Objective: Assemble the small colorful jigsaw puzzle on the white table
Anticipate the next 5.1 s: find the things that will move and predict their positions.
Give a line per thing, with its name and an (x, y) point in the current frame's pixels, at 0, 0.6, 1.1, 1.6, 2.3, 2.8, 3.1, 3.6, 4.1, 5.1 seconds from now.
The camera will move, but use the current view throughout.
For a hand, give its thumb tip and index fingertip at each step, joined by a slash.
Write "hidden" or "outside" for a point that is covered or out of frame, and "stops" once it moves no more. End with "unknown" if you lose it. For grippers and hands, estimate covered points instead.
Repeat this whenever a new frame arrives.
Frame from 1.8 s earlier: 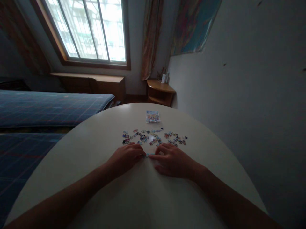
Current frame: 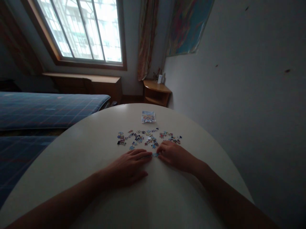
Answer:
left hand: (145, 174)/(155, 160) (144, 170)/(153, 159) (134, 150)/(137, 147) (127, 141)/(128, 137) (124, 142)/(125, 140) (123, 138)/(123, 137) (121, 134)/(125, 132) (124, 135)/(124, 133) (124, 135)/(122, 135) (122, 132)/(123, 132)
right hand: (160, 155)/(157, 154) (160, 156)/(157, 157) (165, 144)/(161, 139) (167, 138)/(169, 132) unknown

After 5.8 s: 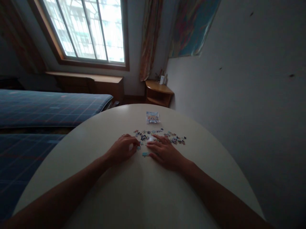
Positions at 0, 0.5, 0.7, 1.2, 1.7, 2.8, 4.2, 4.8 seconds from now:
light blue joined puzzle section: (146, 155) (157, 155) (156, 153) (157, 152) (156, 152) (154, 154) stops
small blue puzzle piece: (162, 147) (164, 148) (170, 154) (163, 168) (158, 165) (156, 163) (154, 164) (153, 164)
left hand: (136, 146)/(139, 146) (148, 167)/(158, 161) (147, 166)/(156, 159) (148, 166)/(156, 159) (149, 170)/(158, 165) (144, 157)/(148, 158) (146, 160)/(151, 160) (144, 164)/(151, 162)
right hand: (149, 155)/(146, 147) (169, 148)/(164, 148) (173, 152)/(169, 153) (165, 173)/(163, 166) (163, 166)/(161, 163) (158, 165)/(157, 162) (157, 167)/(156, 161) (156, 165)/(155, 162)

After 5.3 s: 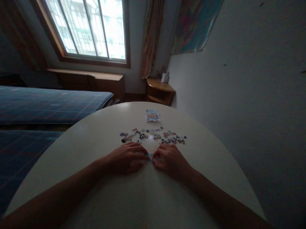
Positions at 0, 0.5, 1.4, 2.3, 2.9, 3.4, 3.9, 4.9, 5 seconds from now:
small blue puzzle piece: hidden hidden (134, 150) (149, 155) (149, 156) (149, 156) stops
left hand: (142, 165)/(150, 161) (141, 164)/(150, 163) (131, 150)/(131, 150) (147, 155)/(148, 155) (146, 160)/(150, 161) (146, 160)/(150, 162) (145, 161)/(149, 162) (145, 161)/(149, 162) (145, 161)/(151, 159)
right hand: (154, 161)/(153, 159) (154, 161)/(152, 159) (156, 162)/(153, 158) (155, 155)/(152, 153) (158, 157)/(155, 155) (159, 157)/(153, 156) (156, 156)/(151, 153) stops

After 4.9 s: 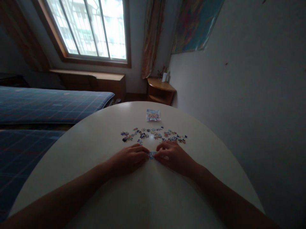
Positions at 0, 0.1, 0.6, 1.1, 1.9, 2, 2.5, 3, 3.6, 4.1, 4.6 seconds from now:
small blue and white puzzle piece: (153, 130) (153, 130) (153, 130) (153, 130) (153, 130) (153, 130) (154, 130) (153, 130) (160, 141) (160, 154) (159, 156)
right hand: (157, 158)/(153, 158) (157, 157)/(153, 158) (158, 159)/(154, 159) (180, 138)/(177, 136) (156, 129)/(156, 128) (155, 130)/(156, 128) (155, 132)/(154, 129) (155, 132)/(153, 130) (162, 142)/(159, 140) (163, 155)/(158, 152) (161, 155)/(157, 154)

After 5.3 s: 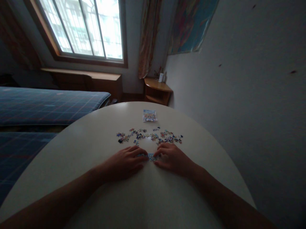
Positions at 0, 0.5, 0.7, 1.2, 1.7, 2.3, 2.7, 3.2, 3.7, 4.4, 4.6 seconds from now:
small blue patterned puzzle piece: hidden hidden hidden hidden (136, 146) (136, 146) (136, 147) (133, 147) (145, 154) (146, 147) (146, 149)
left hand: (142, 165)/(149, 161) (142, 166)/(149, 161) (142, 165)/(150, 161) (142, 164)/(149, 161) (125, 140)/(126, 140) (121, 139)/(122, 140) (133, 149)/(135, 149) (130, 148)/(134, 148) (145, 156)/(144, 152) (143, 150)/(146, 147) (144, 151)/(147, 148)
right hand: (155, 163)/(153, 158) (157, 163)/(154, 159) (158, 163)/(154, 160) (163, 157)/(159, 154) (167, 146)/(164, 142) (168, 144)/(162, 141) (168, 144)/(162, 141) (165, 146)/(160, 141) (148, 161)/(146, 152) (146, 149)/(147, 147) (148, 152)/(148, 149)

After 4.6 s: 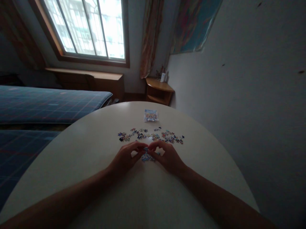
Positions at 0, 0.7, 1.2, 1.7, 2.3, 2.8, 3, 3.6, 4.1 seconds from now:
small blue patterned puzzle piece: (147, 149) (147, 158) (149, 161) stops
left hand: (144, 151)/(147, 148) (143, 161)/(148, 155) (144, 162)/(148, 159) (143, 160)/(147, 161) (143, 160)/(147, 161) (144, 160)/(147, 161) (144, 160)/(146, 161) (143, 158)/(146, 158) (133, 145)/(136, 143)
right hand: (148, 152)/(149, 149) (153, 162)/(151, 158) (153, 164)/(150, 159) (153, 164)/(149, 162) (152, 164)/(151, 164) (153, 164)/(150, 165) (154, 163)/(152, 162) (159, 156)/(156, 155) (170, 138)/(168, 135)

